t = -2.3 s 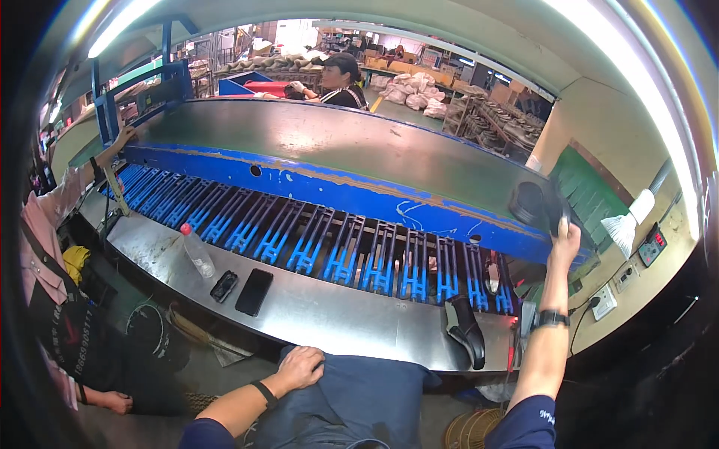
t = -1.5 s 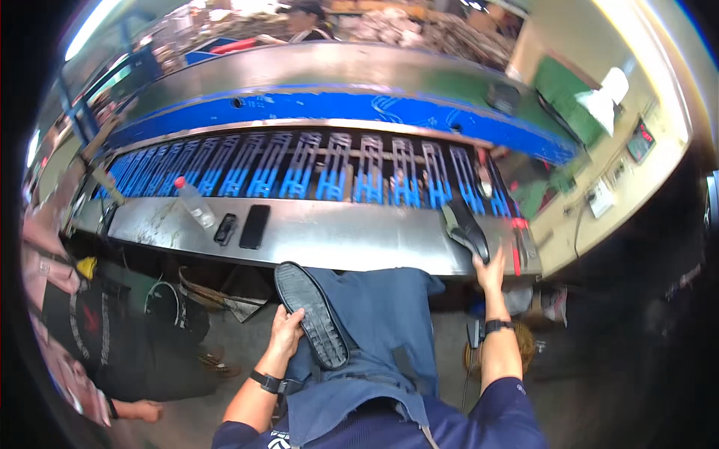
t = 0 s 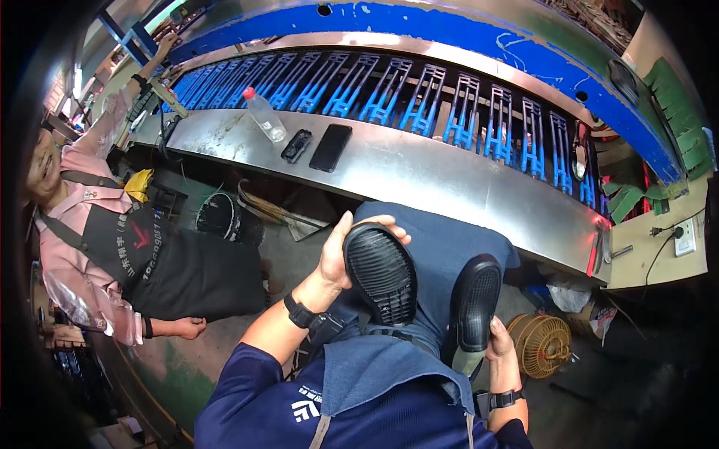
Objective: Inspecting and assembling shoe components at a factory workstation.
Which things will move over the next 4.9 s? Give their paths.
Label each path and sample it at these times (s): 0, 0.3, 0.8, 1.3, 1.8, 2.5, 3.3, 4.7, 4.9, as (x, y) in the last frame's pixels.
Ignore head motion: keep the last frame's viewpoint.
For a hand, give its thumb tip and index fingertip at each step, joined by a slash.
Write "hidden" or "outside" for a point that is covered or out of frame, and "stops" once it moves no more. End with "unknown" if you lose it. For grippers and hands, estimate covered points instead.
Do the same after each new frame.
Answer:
black rubber shoe sole: (381, 275) (415, 261) (429, 283) (437, 284) (441, 296) (466, 297) (486, 279) (490, 213) (472, 177)
black shoe upper on green last: (475, 309) (430, 321) (435, 326) (438, 327) (449, 331) (457, 338) (494, 310) (487, 272) (458, 252)
left hand: (347, 210)/(394, 220) (390, 227)/(436, 234) (420, 269)/(458, 267) (428, 272)/(463, 269) (432, 288)/(467, 281) (454, 337)/(471, 284) (494, 317)/(510, 244) (499, 296)/(480, 214) (489, 253)/(458, 199)
right hand: (494, 319)/(467, 308) (472, 314)/(433, 292) (472, 318)/(432, 299) (475, 315)/(435, 300) (476, 322)/(437, 307) (478, 326)/(442, 311) (517, 292)/(478, 270) (523, 266)/(481, 246) (493, 265)/(471, 246)

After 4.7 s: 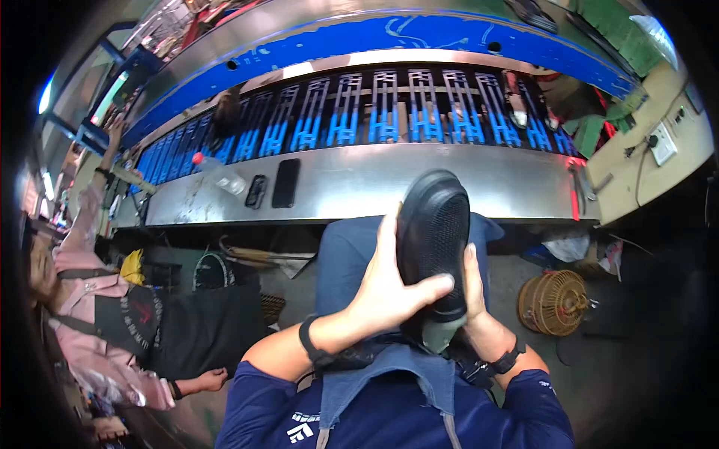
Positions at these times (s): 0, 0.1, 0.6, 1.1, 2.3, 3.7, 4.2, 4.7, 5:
black rubber shoe sole: (413, 202) (379, 175) (374, 258) (374, 261) (397, 249) (414, 283) (412, 237) (431, 257) (418, 281)
black shoe upper on green last: (435, 258) (396, 249) (356, 300) (361, 304) (396, 266) (408, 242) (408, 224) (430, 271) (407, 306)
left hand: (443, 281)/(398, 207) (412, 243)/(376, 200) (330, 274)/(362, 239) (362, 275)/(341, 219) (381, 221)/(390, 213) (404, 318)/(404, 304) (405, 244)/(401, 238) (416, 242)/(415, 233) (403, 251)/(420, 232)
right hand: (471, 241)/(423, 234) (430, 251)/(410, 239) (372, 280)/(378, 223) (386, 290)/(369, 240) (424, 312)/(399, 288) (432, 309)/(432, 291) (416, 246)/(424, 228) (440, 226)/(421, 225) (425, 261)/(412, 238)

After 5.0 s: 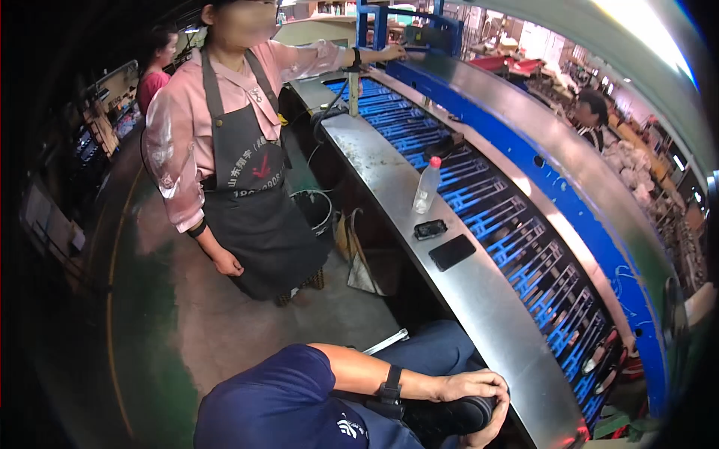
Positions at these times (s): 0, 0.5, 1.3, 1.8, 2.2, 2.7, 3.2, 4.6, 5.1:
black rubber shoe sole: (472, 413) (499, 401) (526, 378) (511, 382) (546, 412) (545, 392) (472, 231) hidden (459, 159)
black shoe upper on green last: (447, 419) (484, 394) (505, 389) (493, 390) (550, 405) (550, 384) (468, 224) hidden (460, 153)
black rubber shoe sole: (673, 309) (673, 309) (673, 309) (673, 309) (673, 309) (673, 309) hidden (648, 328) (422, 335)
black shoe upper on green last: (601, 351) (601, 351) (601, 351) (601, 351) (601, 351) (601, 351) hidden (564, 385) (554, 400)
left hand: (494, 392)/(507, 390) (492, 397)/(512, 345) (487, 387)/(496, 367) (467, 390)/(472, 362) (432, 408)/(448, 385) (478, 411)/(496, 390) (477, 225)/(478, 213) (621, 350)/(629, 340) (410, 394)/(414, 390)
right hand: (490, 408)/(497, 388) (508, 396)/(537, 372) (494, 385)/(504, 370) (484, 386)/(506, 378) (518, 448)/(519, 428) (533, 423)/(525, 406) (569, 348)/(577, 351) (537, 410)/(555, 409) (582, 393)/(595, 388)

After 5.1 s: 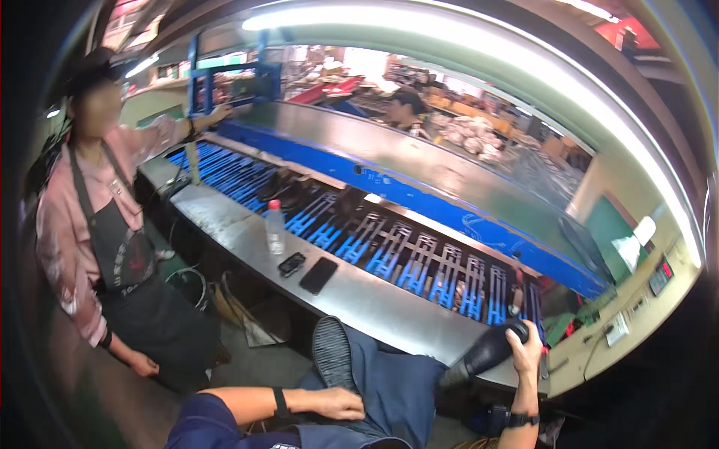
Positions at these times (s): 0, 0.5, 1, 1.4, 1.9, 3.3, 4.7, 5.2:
black rubber shoe sole: (335, 365) (347, 374) (358, 384) (368, 378) (384, 391) (394, 404) (439, 397) (424, 348)
black shoe upper on green last: (485, 352) (429, 390) (432, 406) (426, 395) (407, 413) (423, 415) (470, 408) (453, 381)
left hand: (360, 416)/(361, 412) (338, 329)/(347, 327) (358, 334)/(380, 344) (359, 321)/(391, 340) (384, 373)/(406, 384) (389, 432)/(410, 392) (427, 412)/(458, 374) (439, 390)/(422, 359)
right hand: (510, 332)/(519, 322) (456, 382)/(435, 376) (457, 407)/(420, 403) (443, 391)/(400, 395) (420, 422)/(382, 415) (423, 427)/(386, 424) (459, 411)/(435, 398) (460, 387)/(429, 377)

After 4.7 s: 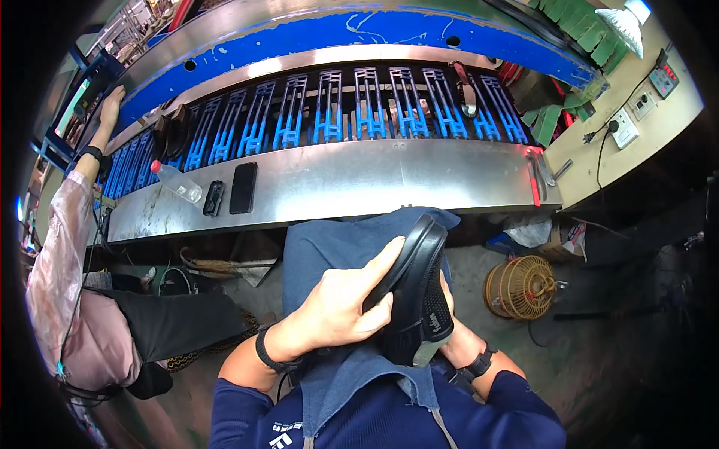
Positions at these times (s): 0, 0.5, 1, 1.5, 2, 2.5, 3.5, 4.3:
black rubber shoe sole: (401, 264) (349, 208) (320, 272) (323, 271) (327, 330) (355, 277) (358, 211) (340, 242)
black shoe upper on green last: (422, 297) (383, 256) (301, 307) (310, 315) (333, 297) (378, 281) (354, 197) (337, 219)
left hand: (386, 297)/(398, 234) (389, 262)/(356, 223) (255, 268)/(302, 247) (297, 262)/(336, 253) (334, 259)/(354, 278) (362, 198)/(371, 212) (358, 242)/(354, 231) (346, 252)/(361, 225)
right hand: (443, 265)/(403, 261) (427, 237)/(382, 238) (323, 280)/(322, 233) (346, 286)/(344, 241) (356, 304)/(353, 239) (380, 201)/(378, 211) (367, 241)/(377, 225) (373, 249)/(353, 241)

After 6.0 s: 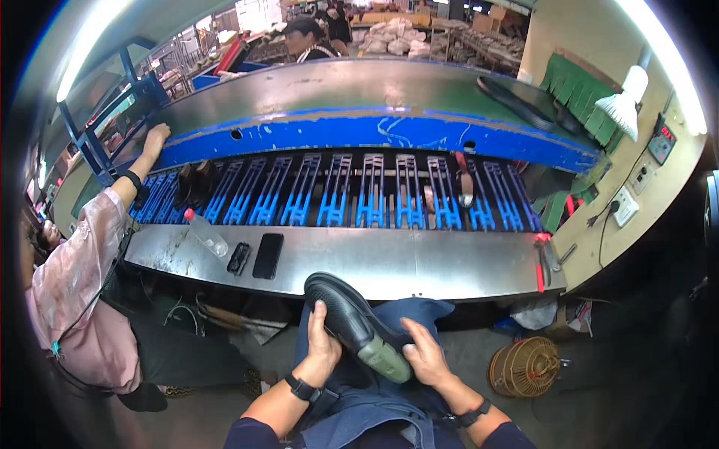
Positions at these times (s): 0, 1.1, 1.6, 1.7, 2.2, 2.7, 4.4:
black rubber shoe sole: (348, 333) (303, 199) (302, 180) stops
black shoe upper on green last: (356, 326) (302, 193) (304, 174) stops
black shoe upper on green last: (463, 181) hidden (472, 222) (472, 235) (469, 232) (471, 233) (431, 367)
black rubber shoe sole: (567, 121) (567, 121) (567, 121) (567, 121) (567, 121) (567, 115) (341, 348)
left hand: (332, 306)/(342, 304) (303, 196)/(297, 188) (420, 222)/(429, 196) (478, 208)/(491, 177) (551, 122)/(542, 99) (557, 124)/(557, 113) (301, 296)/(341, 290)
right hand: (408, 346)/(407, 320) (447, 194)/(461, 182) (480, 244)/(487, 234) (474, 260)/(490, 244) (465, 271)/(481, 256) (463, 271)/(479, 255) (450, 362)/(420, 351)

